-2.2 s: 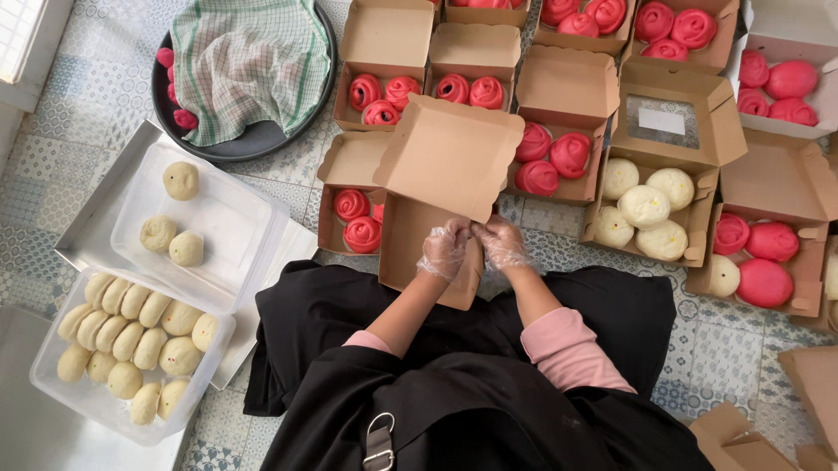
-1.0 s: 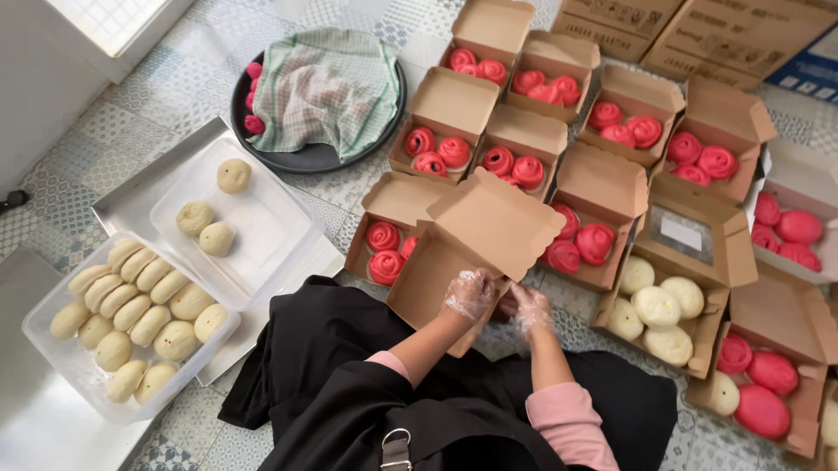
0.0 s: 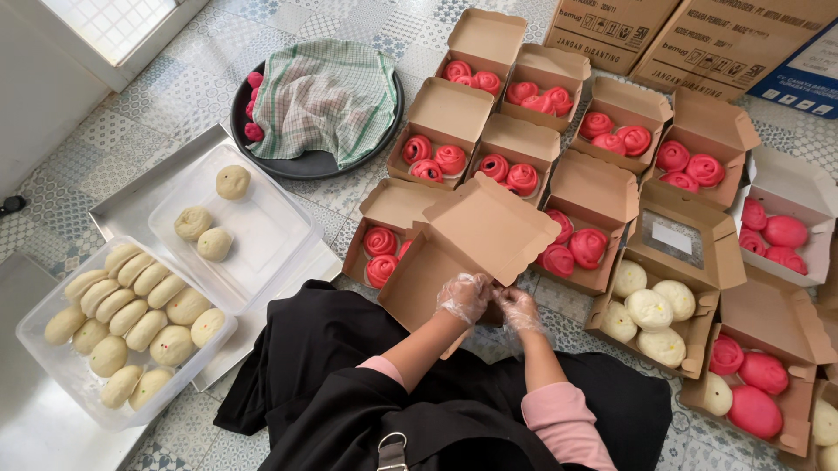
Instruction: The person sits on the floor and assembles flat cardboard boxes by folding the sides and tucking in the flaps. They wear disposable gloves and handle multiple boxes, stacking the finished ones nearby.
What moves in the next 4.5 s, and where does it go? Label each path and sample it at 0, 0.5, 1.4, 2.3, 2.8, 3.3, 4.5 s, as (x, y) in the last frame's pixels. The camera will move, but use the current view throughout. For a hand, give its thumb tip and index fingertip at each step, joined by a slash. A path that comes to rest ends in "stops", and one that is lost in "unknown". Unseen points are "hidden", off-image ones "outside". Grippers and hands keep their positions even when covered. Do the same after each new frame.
empty brown cardboard box with scalloped lid: (461, 255) (459, 258) (461, 256) (464, 259) (467, 259) (506, 241) (453, 244)
left hand: (490, 297)/(484, 297) (490, 300)/(493, 293) (488, 295)/(487, 294) (492, 306)/(489, 305) (498, 298)/(493, 303) (437, 271)/(413, 225) (422, 248)/(422, 262)
right hand: (491, 298)/(495, 304) (492, 298)/(494, 303) (488, 295)/(496, 300) (471, 293)/(497, 277) (485, 288)/(491, 290) (520, 278)/(521, 259) (465, 242)/(473, 242)

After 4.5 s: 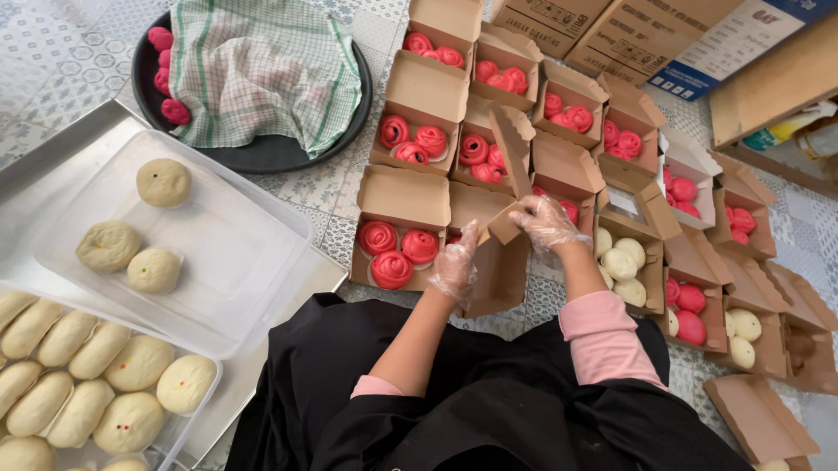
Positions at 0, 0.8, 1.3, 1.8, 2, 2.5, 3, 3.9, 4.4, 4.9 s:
empty brown cardboard box with scalloped lid: (500, 225) (478, 217) (489, 220) (509, 243) (511, 248) (522, 246) (502, 246) stops
left hand: (486, 233)/(460, 248) (460, 251)/(456, 252) (464, 250)/(459, 253) (470, 262)/(466, 269) (475, 272)/(470, 277) (481, 268)/(472, 271) (477, 266)/(457, 260) (472, 264)/(464, 267) stops
right hand: (510, 221)/(511, 221) (474, 252)/(474, 250) (476, 256)/(475, 258) (487, 260)/(486, 263) (480, 268)/(482, 265) (477, 269)/(477, 268) (457, 261)/(458, 260) (461, 261)/(458, 260) (455, 261)/(449, 269) (467, 255)/(459, 264)

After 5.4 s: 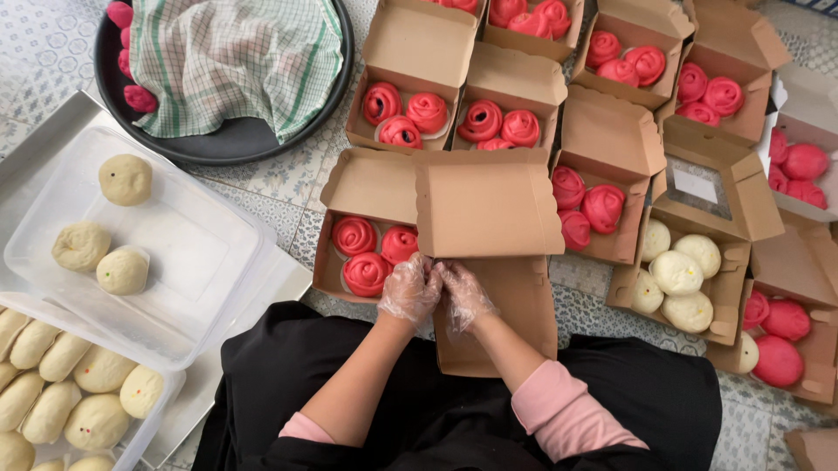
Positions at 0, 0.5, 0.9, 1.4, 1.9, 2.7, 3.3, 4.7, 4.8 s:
empty brown cardboard box with scalloped lid: (492, 255) (488, 255) (490, 255) (480, 245) (478, 251) (479, 253) (547, 327) (543, 462) (527, 444)
left hand: (438, 277)/(429, 281) (444, 279)/(434, 288) (442, 278)/(427, 289) (448, 269)/(437, 269) (424, 269)/(417, 250) (445, 269)/(428, 230) (487, 326)/(461, 269) (601, 467)/(569, 453) (550, 429)/(543, 424)
right hand: (425, 266)/(425, 272) (432, 278)/(431, 277) (431, 273)/(428, 271) (437, 281)/(434, 277) (579, 226)/(584, 217) (541, 224)/(539, 201) (596, 288)/(616, 255) outside/(620, 422) (578, 455)/(598, 426)

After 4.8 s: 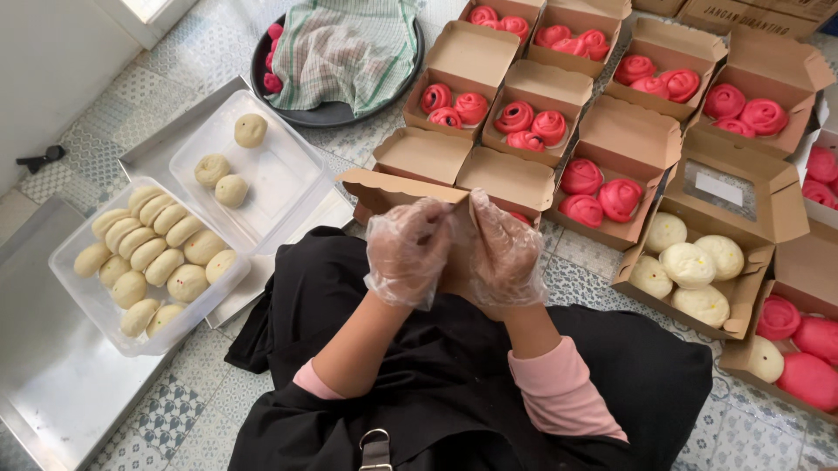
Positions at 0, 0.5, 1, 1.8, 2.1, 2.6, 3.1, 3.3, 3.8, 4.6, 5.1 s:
empty brown cardboard box with scalloped lid: (439, 220) (423, 217) (428, 225) (429, 222) (428, 226) (428, 227) (437, 229) (437, 234) (431, 240) stops
left hand: (461, 226)/(454, 215) (464, 229)/(455, 226) (470, 238)/(458, 227) (465, 242)/(453, 243) (467, 246)/(453, 246) (464, 245)/(451, 249) (458, 250)/(444, 245) (464, 255)/(453, 245) (467, 264)/(456, 247) (461, 258)/(449, 233) (459, 251)/(456, 225)
right hand: (472, 232)/(481, 200) (458, 231)/(469, 211) (476, 230)/(470, 213) (477, 232)/(477, 228) (471, 235)/(473, 227) (469, 233)/(473, 224) (469, 243)/(474, 236) (470, 250)/(475, 243) (466, 248)/(472, 243) (464, 254)/(473, 246) (462, 249)/(475, 250)

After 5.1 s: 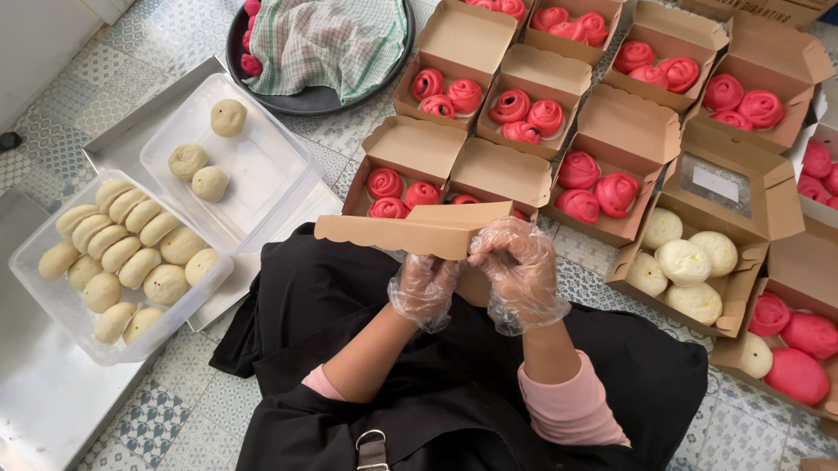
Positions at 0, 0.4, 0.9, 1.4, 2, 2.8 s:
empty brown cardboard box with scalloped lid: (429, 245) (431, 241) (409, 225) (416, 226) (471, 206) (410, 178)
left hand: (459, 259)/(456, 231) (463, 259)/(465, 234) (462, 247)/(444, 217) (399, 223)/(399, 216) (435, 211)/(384, 155) (384, 190)/(392, 177)
right hand: (465, 261)/(478, 260) (466, 270)/(481, 256) (436, 263)/(458, 230) (446, 253)/(445, 230) (532, 203)/(556, 194) (352, 171)/(375, 185)

